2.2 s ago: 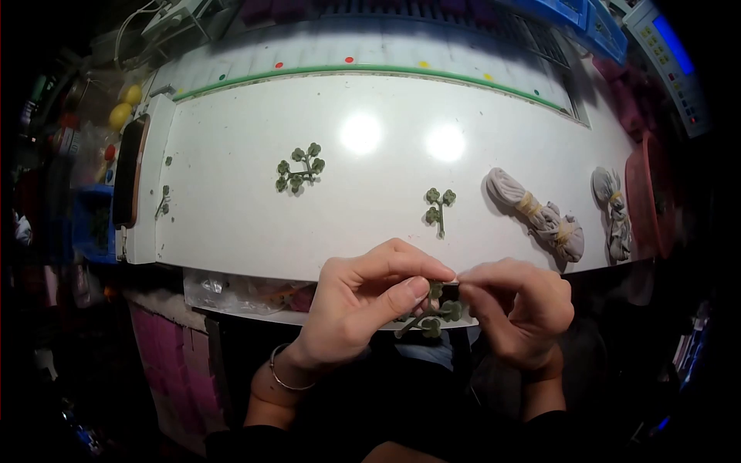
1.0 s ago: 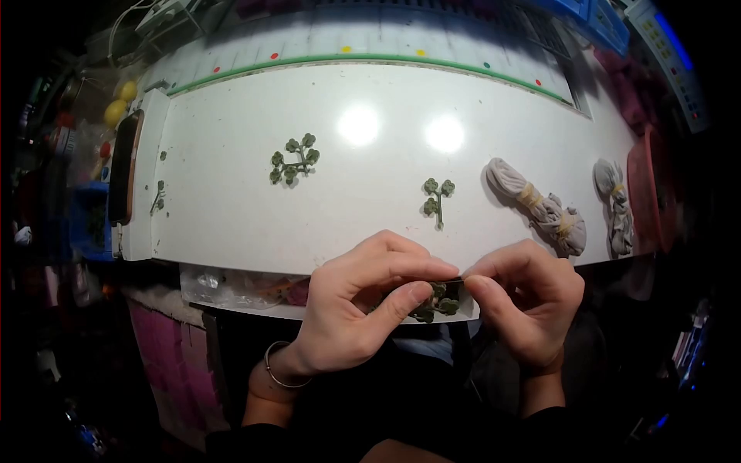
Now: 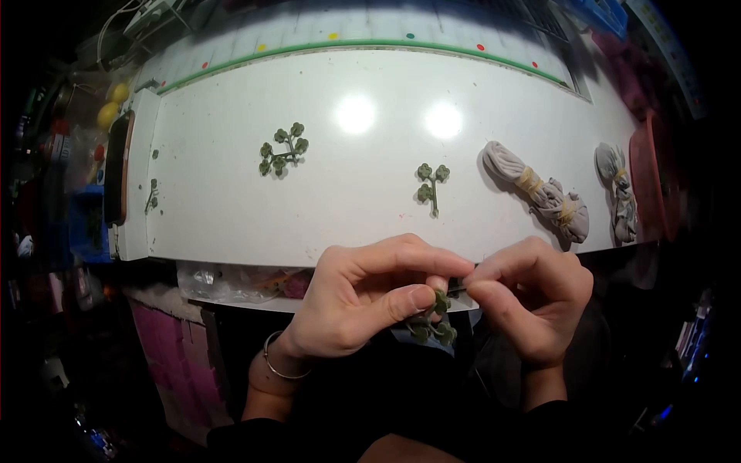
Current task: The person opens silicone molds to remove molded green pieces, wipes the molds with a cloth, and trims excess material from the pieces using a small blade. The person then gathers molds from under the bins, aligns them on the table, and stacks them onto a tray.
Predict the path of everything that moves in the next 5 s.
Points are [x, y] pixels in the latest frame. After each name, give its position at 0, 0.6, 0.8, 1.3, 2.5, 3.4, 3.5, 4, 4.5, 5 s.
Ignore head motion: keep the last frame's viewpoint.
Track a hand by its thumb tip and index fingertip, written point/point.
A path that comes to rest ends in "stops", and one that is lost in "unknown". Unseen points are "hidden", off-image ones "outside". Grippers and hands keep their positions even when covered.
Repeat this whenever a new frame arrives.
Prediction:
green molded sprig: [431, 319] [432, 319] [431, 316] [432, 300] [346, 190] [310, 168] stops
green molded sprig: [432, 184] [432, 184] [432, 184] [432, 184] [432, 184] [445, 203] [446, 205] [433, 226] [439, 243] [436, 251]
small metal blade: [459, 288] [458, 302] [461, 281] [447, 286] [435, 221] [462, 216] [472, 218] [472, 254] stops
left hand: [439, 291]/[455, 259] [436, 288]/[455, 266] [436, 286]/[454, 264] [419, 274]/[438, 254] [334, 191]/[335, 164] [420, 212]/[437, 192] [423, 221]/[439, 200] [423, 244]/[437, 213] [439, 262]/[450, 233] [443, 268]/[450, 242]
right hand: [474, 280]/[479, 275] [469, 292]/[478, 276] [472, 283]/[478, 270] [453, 292]/[457, 285] [450, 221]/[453, 219] [480, 199]/[477, 197] [484, 214]/[481, 209] [479, 256]/[489, 234] [466, 265]/[488, 240] [467, 267]/[492, 244]

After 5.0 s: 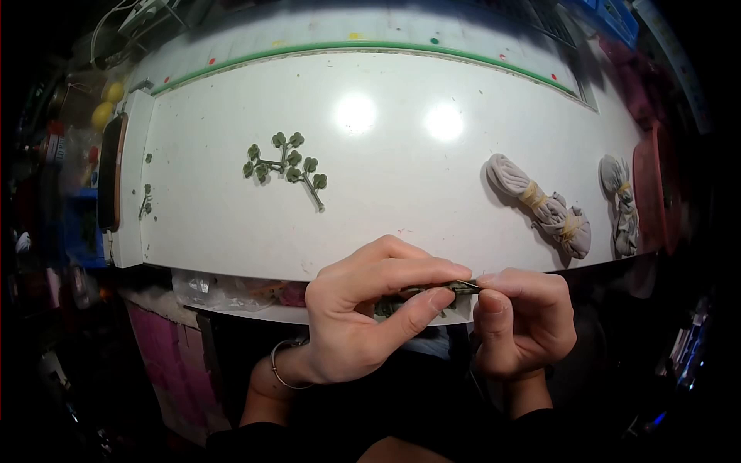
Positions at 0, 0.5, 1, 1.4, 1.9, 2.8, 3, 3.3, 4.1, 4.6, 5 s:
green molded sprig: [308, 179] [308, 179] [308, 179] [308, 179] [308, 179] [308, 179] [308, 179] [308, 179] [311, 183] [313, 185] [340, 167]
green molded sprig: [438, 288] [428, 269] [420, 253] [224, 186] [275, 200] [359, 206] [373, 222] [357, 247] [298, 167] [256, 193] [312, 214]
small metal blade: [470, 285] [488, 273] [485, 257] hidden hidden hidden hidden hidden hidden hidden hidden
left hand: [443, 298]/[452, 270] [437, 291]/[431, 218] [381, 243]/[419, 221] [202, 197]/[224, 155] [265, 211]/[276, 178] [376, 234]/[353, 163] [384, 251]/[370, 184] [363, 278]/[355, 211] [306, 190]/[293, 140] [229, 158]/[248, 162] [355, 183]/[360, 182]
right hand: [468, 296]/[495, 275] [491, 276]/[509, 260] [490, 268]/[496, 256] [314, 329]/[309, 323] [301, 306]/[296, 299] [400, 239]/[402, 227] [405, 247]/[405, 261] [385, 255]/[409, 296] [360, 242]/[363, 260] [318, 206]/[332, 194] [376, 193]/[374, 174]

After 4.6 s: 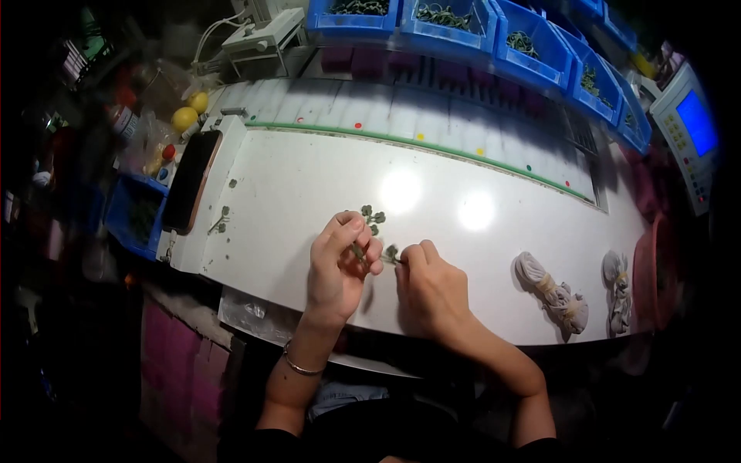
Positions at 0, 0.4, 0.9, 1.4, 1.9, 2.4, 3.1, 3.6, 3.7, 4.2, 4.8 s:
green molded sprig: [391, 255] [427, 247] [442, 252] [375, 240] [379, 223] [379, 223] [379, 223] [379, 223] [379, 223] [377, 206] [326, 220]
green molded sprig: [358, 251] [397, 276] [412, 280] [378, 276] [341, 270] stops
green molded sprig: [373, 218] [373, 218] [373, 218] [373, 218] [364, 211] [406, 211] [409, 240] [317, 200] [319, 201] [320, 192] [331, 217]
left hand: [349, 220]/[360, 227] [441, 261]/[439, 260] [450, 267]/[450, 268] [381, 254]/[389, 248] [307, 190]/[320, 213] [405, 233]/[408, 231] [430, 253]/[431, 248] [335, 215]/[341, 207] [339, 214]/[345, 207] [325, 201]/[343, 207] [320, 205]/[350, 203]
right hand: [395, 271]/[408, 264] [452, 270]/[458, 258] [466, 275]/[467, 275] [436, 324]/[450, 351] [366, 236]/[372, 228] [427, 239]/[436, 234] [438, 256]/[437, 268] [376, 250]/[397, 250] [362, 245]/[386, 241] [387, 222]/[398, 222] [377, 219]/[378, 201]

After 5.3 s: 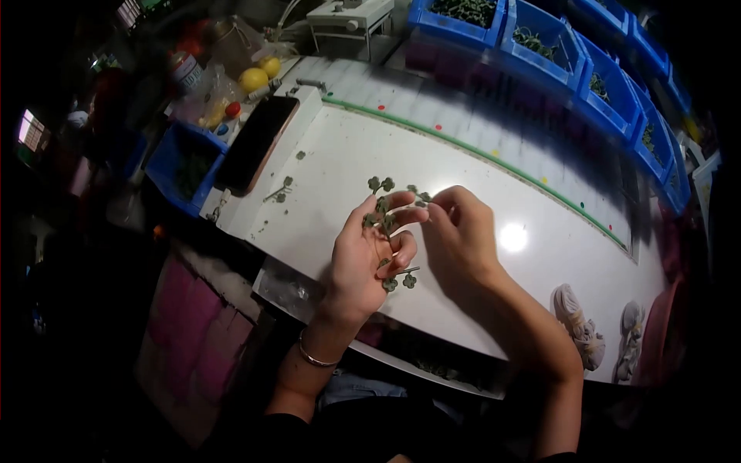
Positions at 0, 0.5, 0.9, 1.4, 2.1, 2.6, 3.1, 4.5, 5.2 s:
green molded sprig: [380, 216] [406, 216] [459, 226] [333, 185] hidden hidden hidden hidden hidden
green molded sprig: [399, 278] [438, 247] [462, 234] [340, 181] hidden hidden hidden hidden hidden
green molded sprig: [380, 191] [403, 195] [455, 218] [337, 183] hidden hidden hidden hidden hidden
green molded sprig: [419, 196] [438, 241] [460, 230] [341, 181] hidden hidden hidden hidden hidden
long row of pink silicone molds: hidden hidden hidden hidden hidden hidden [463, 70] [522, 111] [531, 114]
left hand: [370, 196]/[408, 199] [395, 201]/[426, 193] [435, 216]/[469, 204] [309, 155]/[352, 147] [145, 111]/[149, 117] [300, 107]/[314, 108] [448, 109]/[436, 71] [493, 93]/[495, 80] [511, 107]/[514, 78]
right hand: [434, 211]/[437, 211] [450, 261]/[449, 252] [480, 243]/[484, 232] [510, 252]/[502, 246] [498, 254]/[492, 256] [505, 249]/[497, 248] [583, 182]/[589, 171] [562, 129]/[563, 117] [565, 133]/[568, 120]

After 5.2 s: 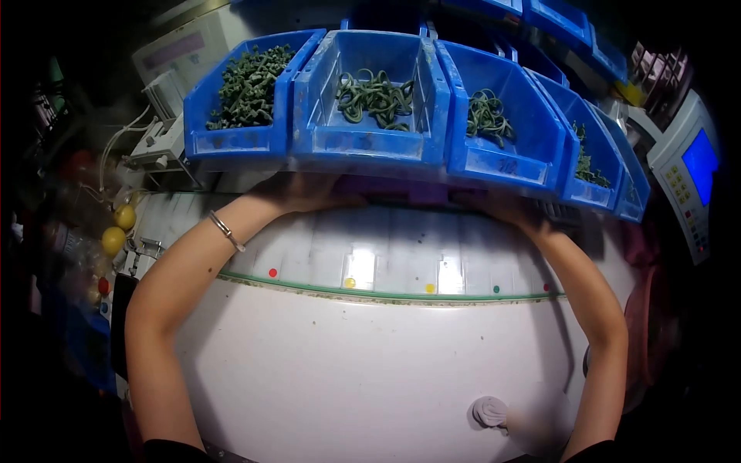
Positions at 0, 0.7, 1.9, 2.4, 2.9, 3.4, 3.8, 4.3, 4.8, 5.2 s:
long row of pink silicone molds: [399, 190] [410, 193] [387, 356] [384, 339] [387, 328] [393, 329] [360, 324] [348, 338] [336, 361] [336, 361]
pink silicone mold: hidden hidden [511, 287] [524, 282] [542, 384] [518, 337] [487, 330] [475, 332] [492, 378] [492, 378]
left hand: [364, 199]/[363, 152] [370, 192]/[360, 162] [342, 391]/[348, 338] [410, 385]/[426, 322] [368, 373]/[378, 307] [319, 362]/[315, 295] [324, 358]/[316, 291] [331, 422]/[307, 372] outside outside

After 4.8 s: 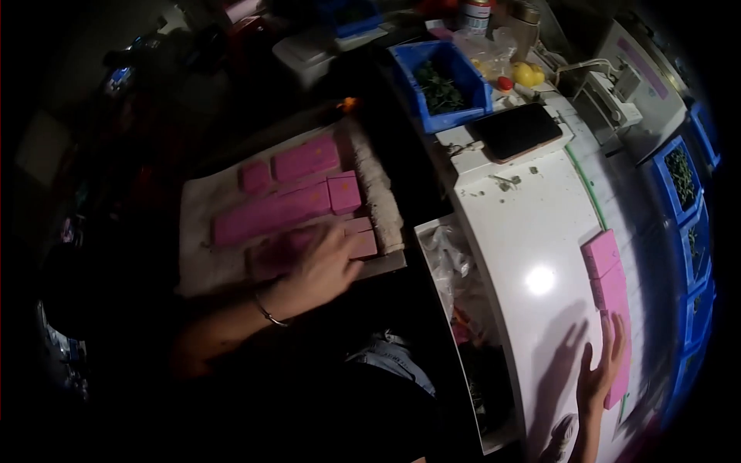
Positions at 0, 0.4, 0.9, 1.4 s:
left hand: [356, 266]/[355, 236] [301, 272]/[287, 227] [288, 274]/[285, 222] [273, 274]/[269, 226]
right hand: [595, 348]/[607, 319] [404, 286]/[399, 248] [345, 250]/[327, 219] [336, 248]/[326, 206]

